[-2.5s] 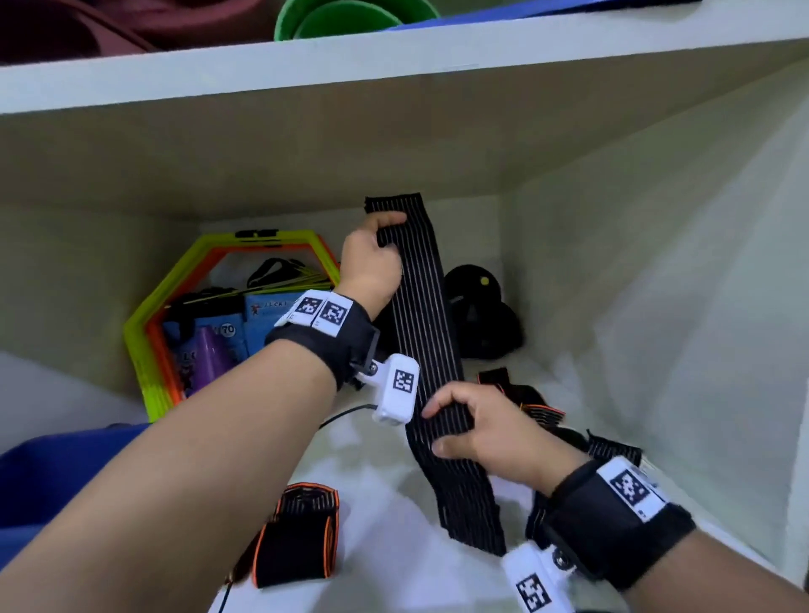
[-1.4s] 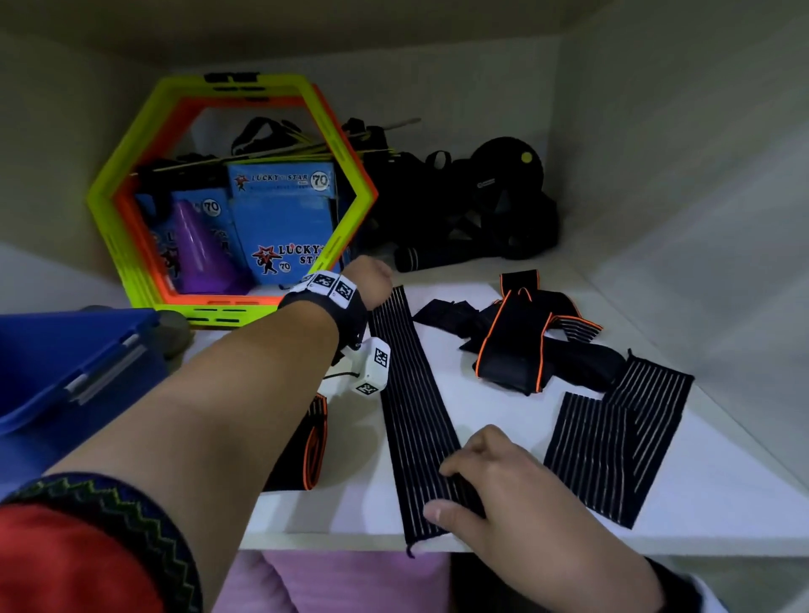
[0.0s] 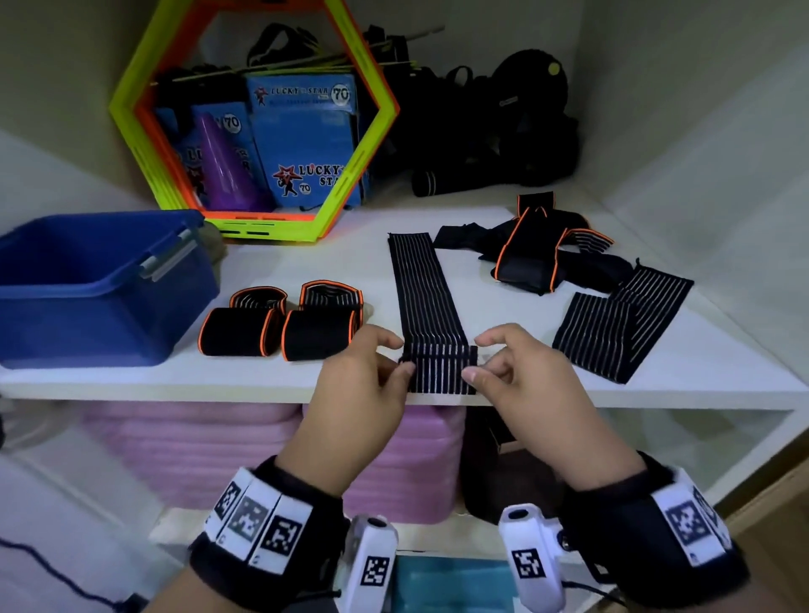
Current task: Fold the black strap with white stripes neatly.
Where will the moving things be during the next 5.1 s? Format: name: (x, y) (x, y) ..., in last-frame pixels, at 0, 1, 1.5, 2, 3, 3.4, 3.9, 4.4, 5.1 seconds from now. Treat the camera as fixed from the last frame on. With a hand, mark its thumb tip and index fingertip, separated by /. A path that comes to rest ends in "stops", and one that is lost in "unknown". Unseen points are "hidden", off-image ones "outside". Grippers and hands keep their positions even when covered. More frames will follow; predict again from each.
left hand: (410, 363)/(406, 345) (412, 373)/(409, 360) (416, 348)/(379, 388) (416, 354)/(415, 342) (403, 357)/(393, 376) (417, 379)/(410, 342) (404, 360)/(400, 377) (408, 360)/(391, 373) (405, 350)/(395, 377)
right hand: (466, 369)/(473, 344) (459, 373)/(462, 367) (467, 351)/(479, 381) (463, 356)/(461, 339) (460, 348)/(478, 376) (450, 357)/(448, 340) (460, 362)/(465, 368) (462, 350)/(482, 374) (465, 352)/(470, 358)

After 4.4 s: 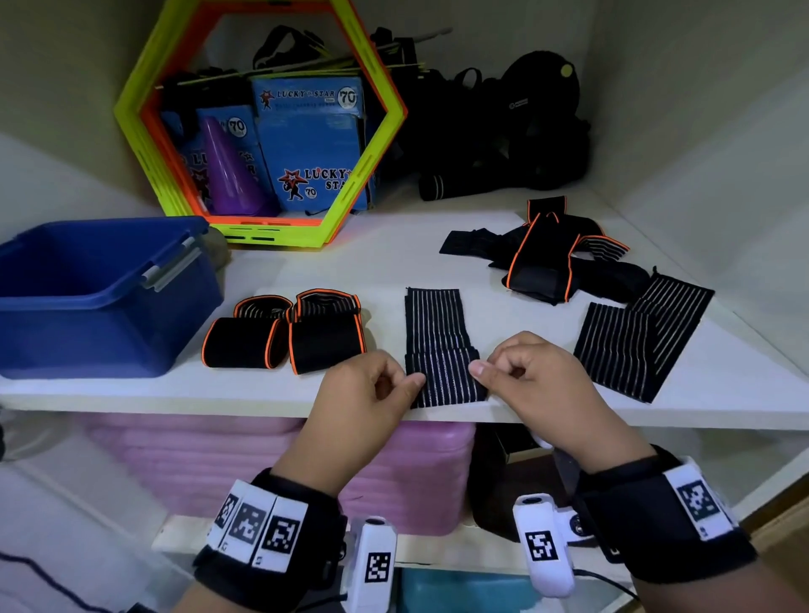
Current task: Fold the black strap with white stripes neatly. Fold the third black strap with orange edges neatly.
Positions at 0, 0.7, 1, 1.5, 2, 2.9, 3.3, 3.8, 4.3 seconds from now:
black strap with white stripes: (441, 350) (441, 345) (445, 354) (448, 356) (450, 354) (420, 349) (397, 343) hidden hidden
black strap with orange edges: (549, 253) (549, 253) (549, 253) (549, 253) (549, 253) (549, 253) (549, 253) (567, 247) (565, 244)
left hand: (418, 375)/(401, 388) (415, 364)/(404, 392) (425, 350)/(381, 391) (441, 400)/(428, 351) (433, 343)/(415, 372) (350, 353)/(340, 316) (332, 351)/(344, 322) (530, 267)/(536, 246) (565, 230)/(556, 226)
right hand: (475, 365)/(495, 390) (478, 367)/(483, 373) (483, 355)/(496, 381) (463, 390)/(472, 341) (467, 347)/(495, 379) (429, 333)/(443, 321) (418, 311)/(431, 299) (624, 265)/(649, 275) (623, 256)/(639, 255)

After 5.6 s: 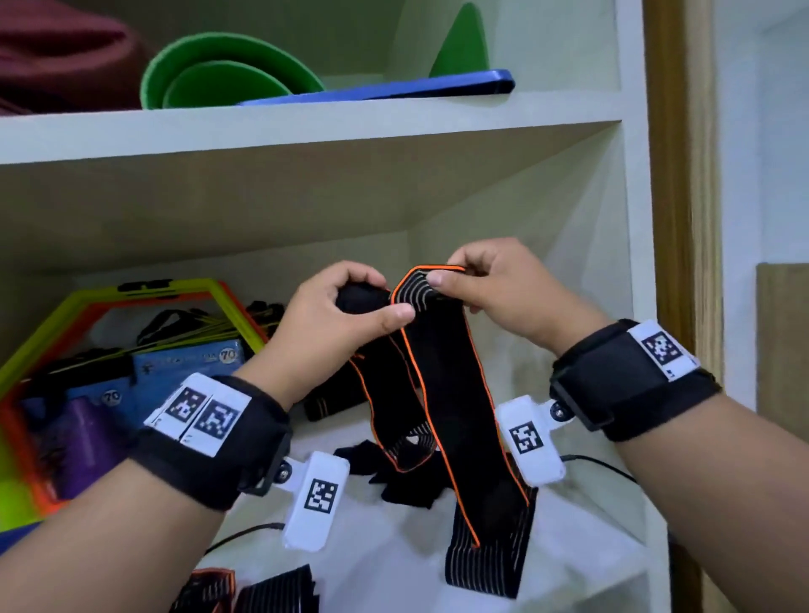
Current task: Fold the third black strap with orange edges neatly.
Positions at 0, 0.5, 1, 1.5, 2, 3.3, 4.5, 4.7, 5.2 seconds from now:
black strap with orange edges: (440, 360) (429, 522) (434, 588) outside outside (420, 572) (333, 353) (336, 349) (392, 502)
left hand: (410, 310)/(385, 289) (410, 410)/(410, 402) (405, 482)/(405, 454) outside/(437, 587) outside (396, 452)/(375, 414) (295, 303)/(292, 294) (320, 356)/(301, 347) (400, 574)/(403, 549)
right hand: (429, 277)/(447, 291) (429, 502)/(439, 448) outside outside outside (420, 460)/(421, 401) (342, 316)/(342, 300) (354, 358)/(362, 327) (459, 545)/(435, 522)

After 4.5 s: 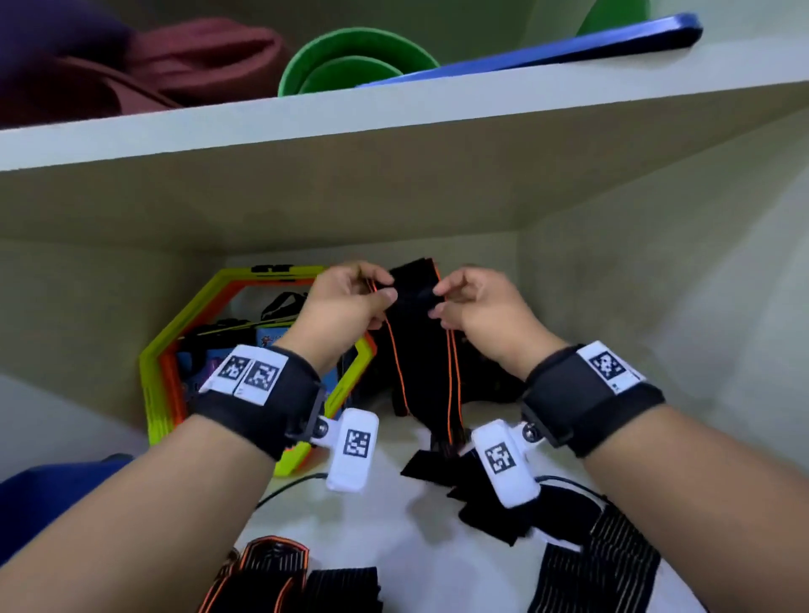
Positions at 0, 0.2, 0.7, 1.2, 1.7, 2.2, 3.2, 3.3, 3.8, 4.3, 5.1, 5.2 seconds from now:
black strap with orange edges: (423, 354) (427, 350) (470, 530) (468, 550) (465, 545) (477, 559) (470, 560) (471, 561) (476, 578) (464, 578) (452, 572) (456, 570)
second black strap with white stripes: (594, 566) (594, 566) (594, 566) (554, 567) (525, 503) (585, 520) stops
left hand: (391, 297)/(389, 288) (410, 356)/(392, 344) outside/(477, 588) outside outside outside outside outside outside outside outside outside
right hand: (438, 316)/(439, 299) (445, 363)/(458, 330) (544, 603)/(517, 566) (546, 538)/(514, 497) (534, 472)/(530, 464) (469, 453)/(493, 465) (476, 457)/(462, 448) (474, 465)/(464, 445) (502, 523)/(508, 526) (465, 476)/(480, 480) (485, 476)/(485, 474) (492, 482)/(488, 476)

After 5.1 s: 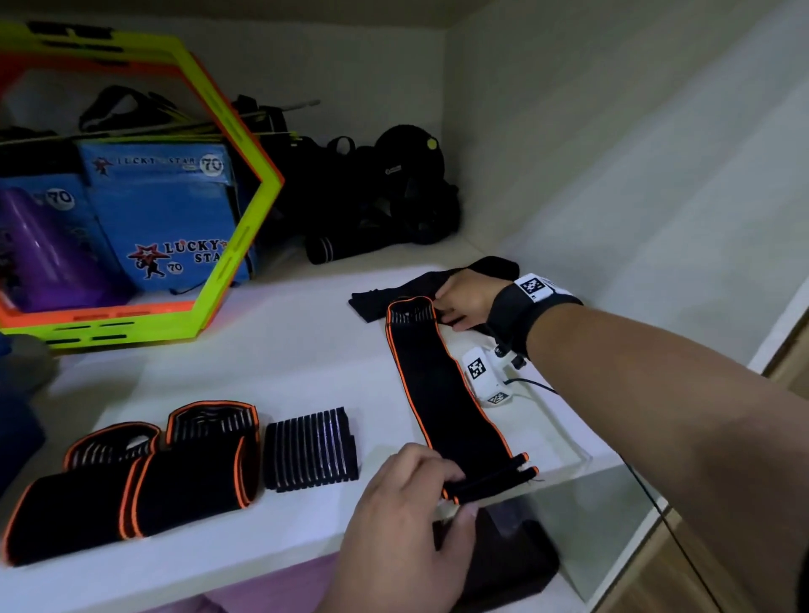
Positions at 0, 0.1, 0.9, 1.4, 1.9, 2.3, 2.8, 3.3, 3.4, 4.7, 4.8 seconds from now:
black strap with orange edges: (437, 394) (443, 392) (464, 389) (475, 390) (471, 389) (469, 387) (464, 391) (463, 394) (462, 395) (469, 405) (467, 404)
left hand: (477, 521)/(473, 493) (479, 516)/(475, 489) (450, 448)/(456, 469) (460, 430)/(441, 485) (472, 437)/(461, 432) (496, 479)/(464, 431) (465, 422)/(444, 480) (463, 435)/(453, 414) (446, 431)/(447, 418) (463, 424)/(448, 420) (459, 427)/(451, 401)
right hand: (434, 308)/(432, 307) (442, 312)/(434, 309) (519, 443)/(556, 469) (507, 427)/(545, 463) (506, 431)/(509, 410) (516, 472)/(496, 421) (508, 431)/(517, 447) (512, 432)/(493, 412) (518, 444)/(491, 424) (507, 456)/(483, 402) (505, 461)/(484, 403)

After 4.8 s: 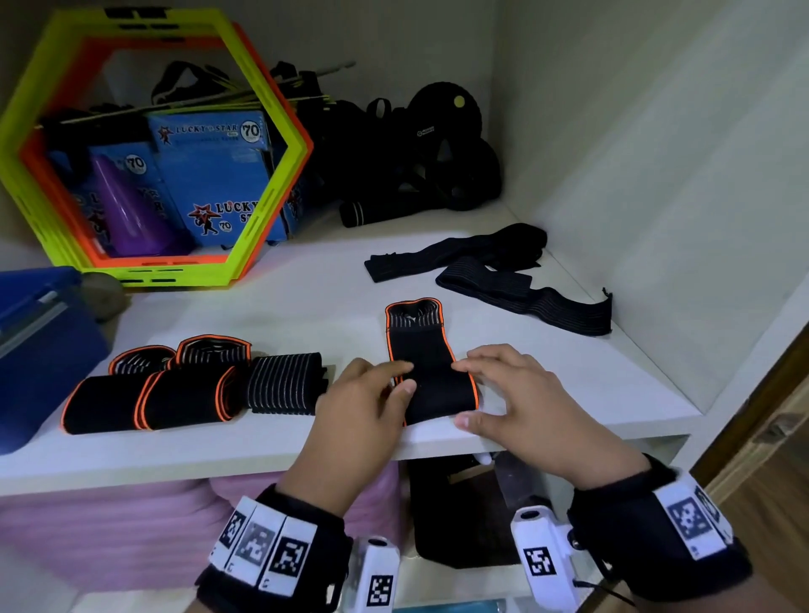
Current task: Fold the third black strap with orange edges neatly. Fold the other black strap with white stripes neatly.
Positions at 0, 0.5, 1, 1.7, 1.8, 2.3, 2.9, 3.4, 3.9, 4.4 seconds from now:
black strap with orange edges: (426, 361) (423, 365) (443, 377) (425, 376) (412, 363) (211, 285) (167, 322) hidden hidden hidden
second black strap with white stripes: (528, 296) (528, 296) (528, 296) (528, 296) (528, 296) (528, 296) (528, 296) (528, 296) (517, 287) (501, 286)
black strap with striped underside: (461, 250) (461, 250) (461, 250) (461, 250) (461, 250) (461, 250) (461, 250) (461, 250) (451, 242) (444, 236)
left hand: (410, 380)/(414, 358) (399, 432)/(405, 372) (414, 367)/(381, 421) (370, 380)/(372, 370) (313, 378)/(315, 369) (110, 427)/(124, 396) (107, 407)/(123, 369) (302, 236)/(304, 227) (390, 268)/(393, 248) (383, 267)/(396, 242)
right hand: (452, 418)/(449, 363) (458, 412)/(445, 364) (462, 359)/(495, 405) (439, 378)/(456, 370) (424, 361)/(440, 351) (226, 276)/(232, 268) (185, 288)/(203, 290) (456, 227)/(482, 234) (527, 296)/(543, 270) (505, 305)/(525, 286)

